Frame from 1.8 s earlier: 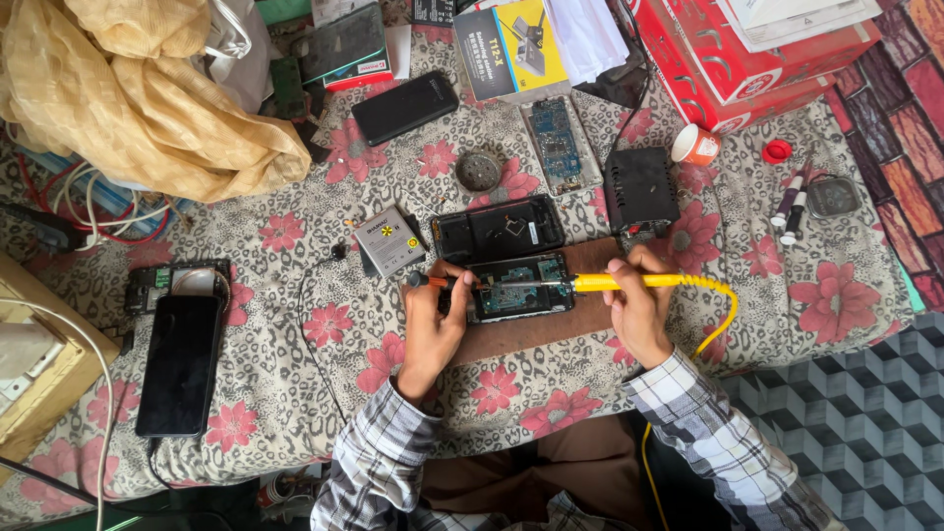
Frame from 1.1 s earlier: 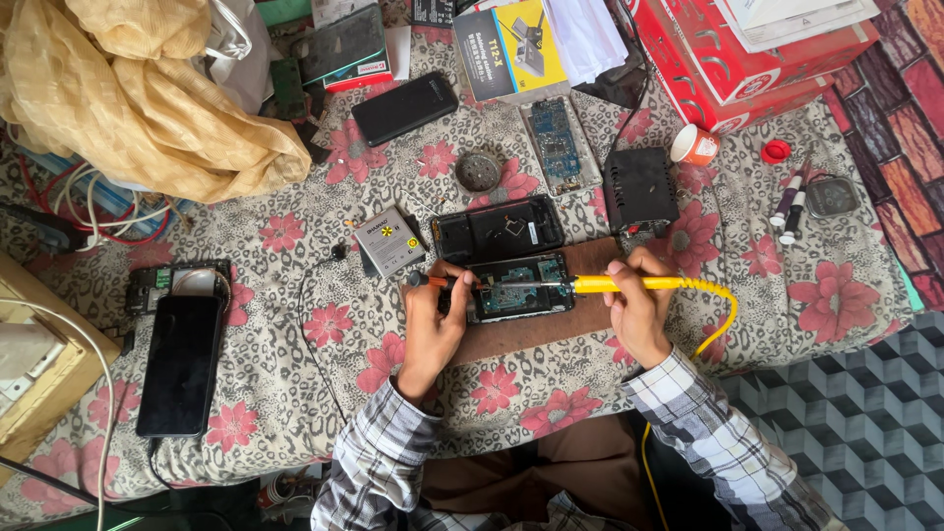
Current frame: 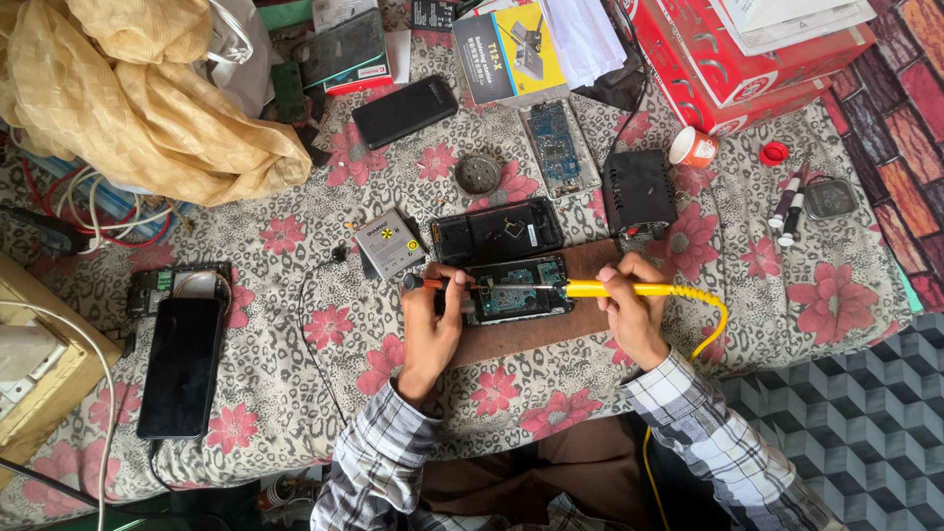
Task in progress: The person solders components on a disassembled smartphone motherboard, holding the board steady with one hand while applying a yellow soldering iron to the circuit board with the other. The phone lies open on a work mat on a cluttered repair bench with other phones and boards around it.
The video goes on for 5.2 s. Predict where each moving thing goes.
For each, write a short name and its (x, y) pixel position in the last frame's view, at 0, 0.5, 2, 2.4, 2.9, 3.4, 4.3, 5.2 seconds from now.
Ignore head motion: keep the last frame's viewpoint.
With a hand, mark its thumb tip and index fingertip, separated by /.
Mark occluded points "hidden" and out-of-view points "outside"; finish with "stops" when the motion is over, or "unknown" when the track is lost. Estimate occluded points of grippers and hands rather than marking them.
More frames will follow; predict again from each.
left hand: (460, 273)/(463, 283) (460, 274)/(466, 284) (472, 283)/(476, 285) (472, 281)/(474, 282) (478, 285)/(480, 286) (467, 279)/(481, 286) (457, 275)/(469, 285) (456, 274)/(464, 283)
right hand: (606, 273)/(620, 291) (607, 274)/(619, 290) (616, 276)/(628, 295) (618, 277)/(631, 295) (617, 277)/(628, 297) (617, 279)/(628, 296) (629, 274)/(631, 287) (621, 272)/(625, 289)

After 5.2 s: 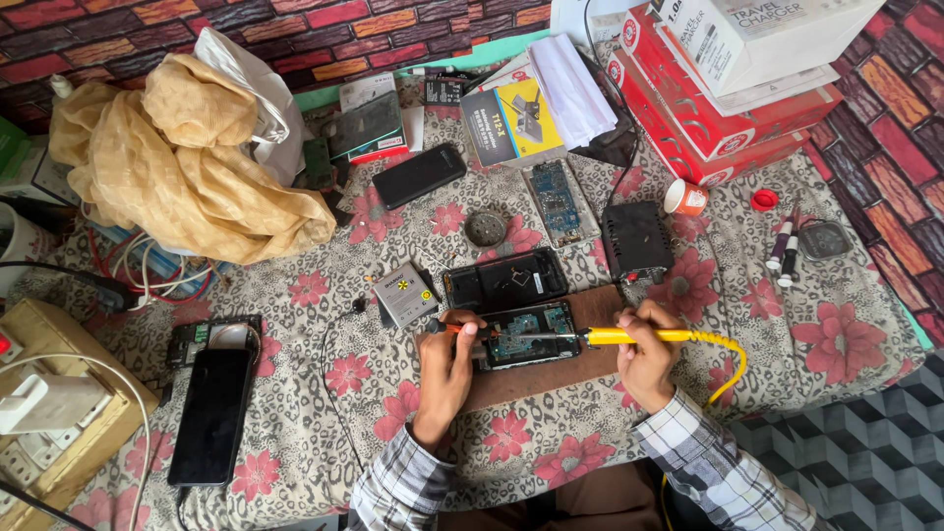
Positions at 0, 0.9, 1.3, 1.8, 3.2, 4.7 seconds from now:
yellow soldering iron: (630, 336) (618, 343) (625, 343) (623, 343) (618, 321) (628, 313)
right hand: (630, 316)/(637, 333) (616, 327)/(623, 343) (620, 327)/(631, 343) (618, 325)/(629, 342) (616, 310)/(617, 313) (614, 314)/(616, 297)

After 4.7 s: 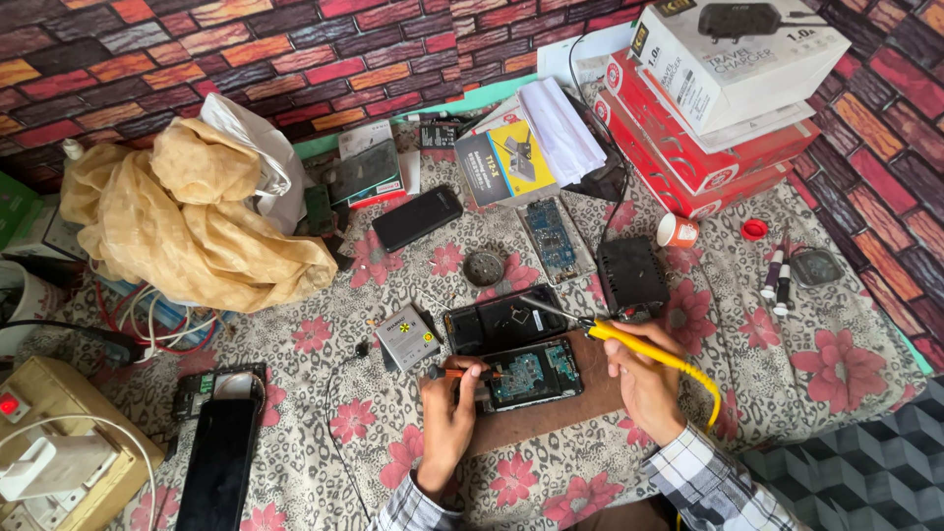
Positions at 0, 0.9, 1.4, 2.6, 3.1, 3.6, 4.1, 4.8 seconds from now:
yellow soldering iron: (630, 342) (635, 365) (631, 367) (633, 363) stops
right hand: (616, 344)/(616, 326) (621, 353)/(630, 366) (619, 356)/(629, 371) (617, 352)/(627, 364) stops

